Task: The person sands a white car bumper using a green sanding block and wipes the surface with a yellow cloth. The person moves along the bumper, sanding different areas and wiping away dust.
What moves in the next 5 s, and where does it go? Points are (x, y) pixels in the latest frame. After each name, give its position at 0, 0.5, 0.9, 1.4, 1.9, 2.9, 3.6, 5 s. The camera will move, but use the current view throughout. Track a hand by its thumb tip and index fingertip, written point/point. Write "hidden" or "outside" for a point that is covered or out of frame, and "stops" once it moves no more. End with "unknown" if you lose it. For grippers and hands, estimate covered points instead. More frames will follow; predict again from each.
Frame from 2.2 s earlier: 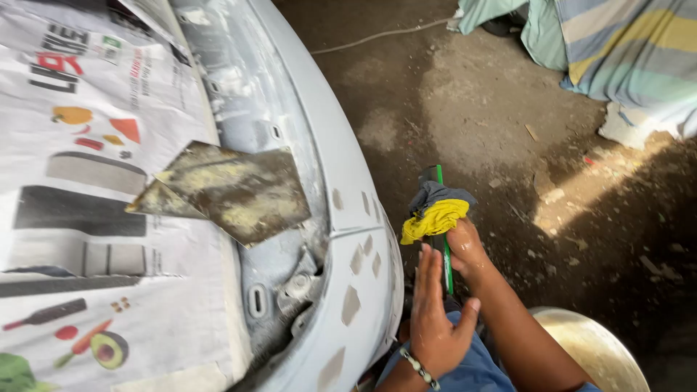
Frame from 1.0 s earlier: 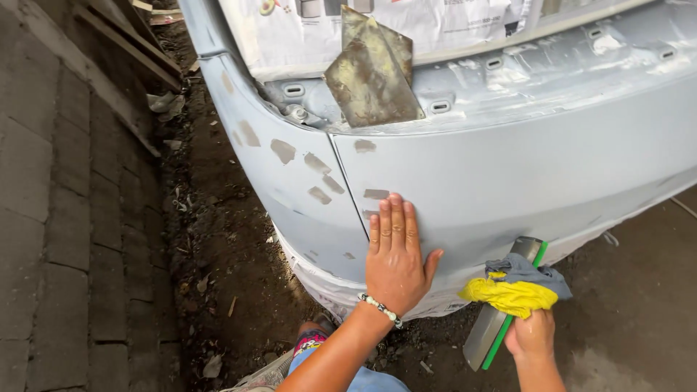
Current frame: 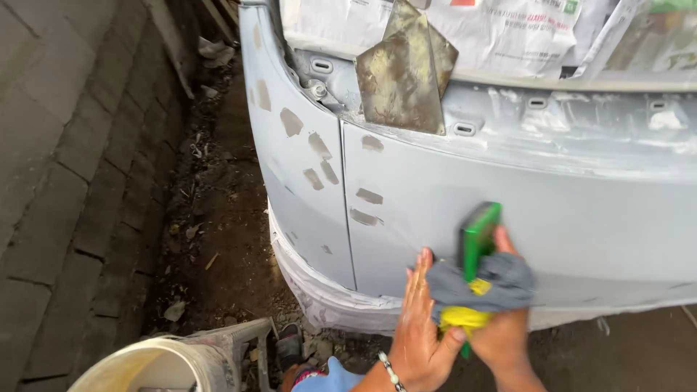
green sanding block: (475, 274) (443, 251) (389, 248) (397, 246) (403, 241) (407, 217) (413, 253) (401, 222)
yellow and grey cloth: (477, 292) (361, 275) (348, 280) (356, 279) (361, 275) (349, 283) (351, 290) (349, 289)
left hand: (462, 324)/(435, 260) (346, 284)/(350, 271) (324, 277)/(338, 267) (333, 273)/(347, 267) (340, 270)/(351, 262) (332, 272)/(342, 264) stops
right hand: (446, 292)/(499, 236) (402, 266)/(382, 230) (355, 257)/(326, 236) (362, 261)/(333, 236) (369, 254)/(344, 222) (382, 221)/(376, 185) (382, 271)/(356, 244) (373, 235)/(347, 202)

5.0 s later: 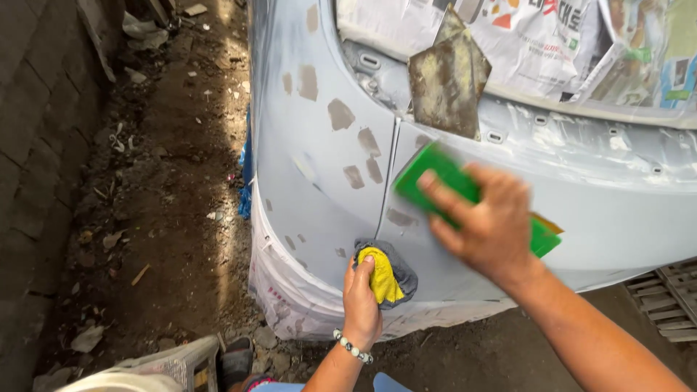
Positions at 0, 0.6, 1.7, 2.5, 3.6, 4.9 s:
green sanding block: (476, 203) (448, 228) (442, 244) (452, 251) (448, 218) (474, 165)
yellow and grey cloth: (386, 273) (386, 270) (384, 277) (382, 279) (391, 275) (366, 219)
left hand: (368, 260)/(376, 252) (367, 259)/(377, 249) (365, 259)/(373, 248) (366, 261)/(374, 251) (375, 261)/(381, 248) (373, 209)/(364, 191)
right hand: (436, 216)/(427, 180) (409, 238)/(398, 210) (402, 258)/(384, 234) (415, 267)/(399, 240) (409, 233)/(400, 200) (444, 172)/(470, 121)

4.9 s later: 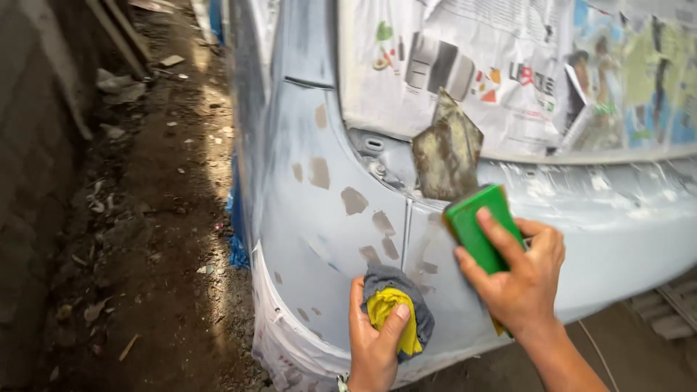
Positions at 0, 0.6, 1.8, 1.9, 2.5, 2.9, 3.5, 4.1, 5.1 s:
green sanding block: (490, 253) (497, 229) (515, 225) (477, 246) (474, 238) (470, 231) (448, 220) (507, 254) (545, 278)
yellow and grey cloth: (396, 313) (429, 277) (426, 276) (423, 278) (398, 261) (382, 258) (383, 255) (400, 254) (452, 283)
left hand: (402, 303)/(389, 281) (449, 286)/(419, 259) (442, 281)/(414, 254) (436, 281)/(408, 253) (405, 275)/(394, 245) (388, 272)/(379, 239) (389, 266)/(380, 236) (408, 270)/(400, 239) (453, 267)/(472, 241)
right hand: (461, 255)/(482, 215) (457, 239)/(478, 194) (474, 218)/(516, 173) (440, 248)/(464, 203) (436, 227)/(477, 187) (437, 212)/(488, 181) (414, 209)/(462, 171) (490, 227)/(544, 199) (537, 285)/(563, 238)

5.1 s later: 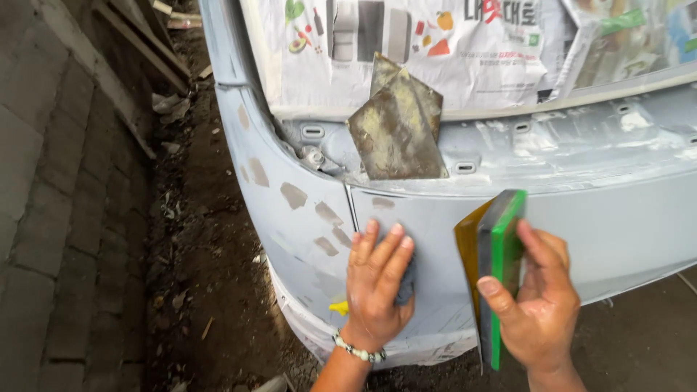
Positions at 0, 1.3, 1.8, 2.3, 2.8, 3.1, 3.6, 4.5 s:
green sanding block: (495, 274) (410, 293) (427, 257) (387, 226) (396, 230) (418, 224) (440, 234) (420, 233)
yellow and grey cloth: (392, 285) (382, 312) (344, 276) (337, 278) stops
left hand: (401, 266)/(407, 239) (381, 308)/(396, 267) (349, 279)/(352, 239) (350, 284)/(339, 243) (355, 289)/(336, 251) (354, 290)/(330, 250) (355, 286)/(329, 247) (360, 293)/(315, 257)
right hand: (485, 284)/(519, 225) (391, 310)/(420, 261) (405, 242)/(425, 191) (365, 221)/(372, 168) (380, 222)/(391, 170) (395, 238)/(389, 188) (401, 267)/(374, 215) (384, 264)/(362, 212)

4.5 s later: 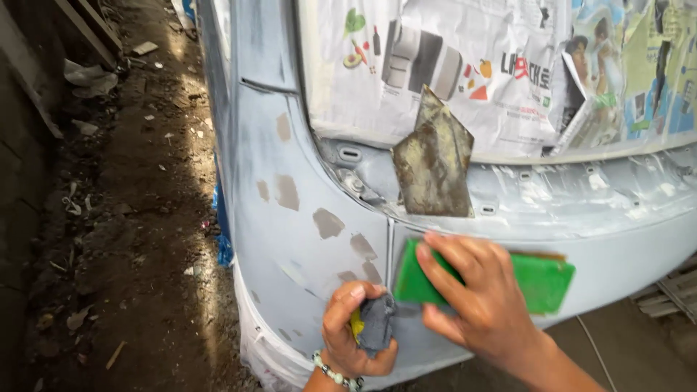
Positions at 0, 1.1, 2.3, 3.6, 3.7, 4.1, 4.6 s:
green sanding block: (485, 278) (535, 304) (493, 293) (489, 291) (486, 297) (469, 276) (466, 280)
yellow and grey cloth: (372, 322) (403, 320) (401, 314) (397, 313) stops
left hand: (392, 332)/(356, 295) (419, 318)/(411, 288) (409, 314)/(399, 273) (405, 321)/(393, 276) (403, 313)/(392, 277) (395, 312)/(380, 278) (400, 311)/(381, 277)
right hand: (429, 304)/(424, 251) (498, 317)/(519, 257) (440, 308)/(451, 251) (440, 305)/(453, 247) (435, 313)/(446, 255) (416, 289)/(430, 232) (413, 291)/(430, 236)

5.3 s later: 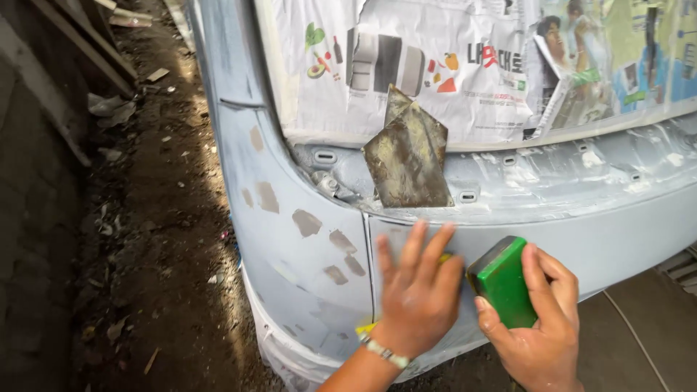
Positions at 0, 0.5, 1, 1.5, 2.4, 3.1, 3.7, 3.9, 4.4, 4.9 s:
green sanding block: (510, 289) (513, 300) (492, 308) (465, 266) (455, 259) (544, 307) (558, 328) (563, 332) (447, 298) outside
yellow and grey cloth: (408, 299) (372, 266) (397, 290) (368, 300) (358, 296) (376, 279) (387, 325) (390, 340) (312, 381) (352, 373)
left hand: (450, 271)/(453, 260) (355, 245)/(358, 237) (405, 273)/(414, 246) (349, 274)/(349, 264) (346, 272)/(340, 264) (400, 252)/(369, 222) (460, 278)/(464, 249) (386, 268)/(382, 245) (266, 371)/(276, 348) (315, 354)/(322, 327)
right hand: (479, 300)/(528, 247) (484, 316)/(529, 258) (467, 322)/(493, 262) (400, 288)/(388, 230) (397, 279)/(381, 226) (494, 313)/(506, 251) (532, 349)/(549, 283) (516, 339)/(531, 278) (383, 313)/(370, 263) outside/(402, 354)

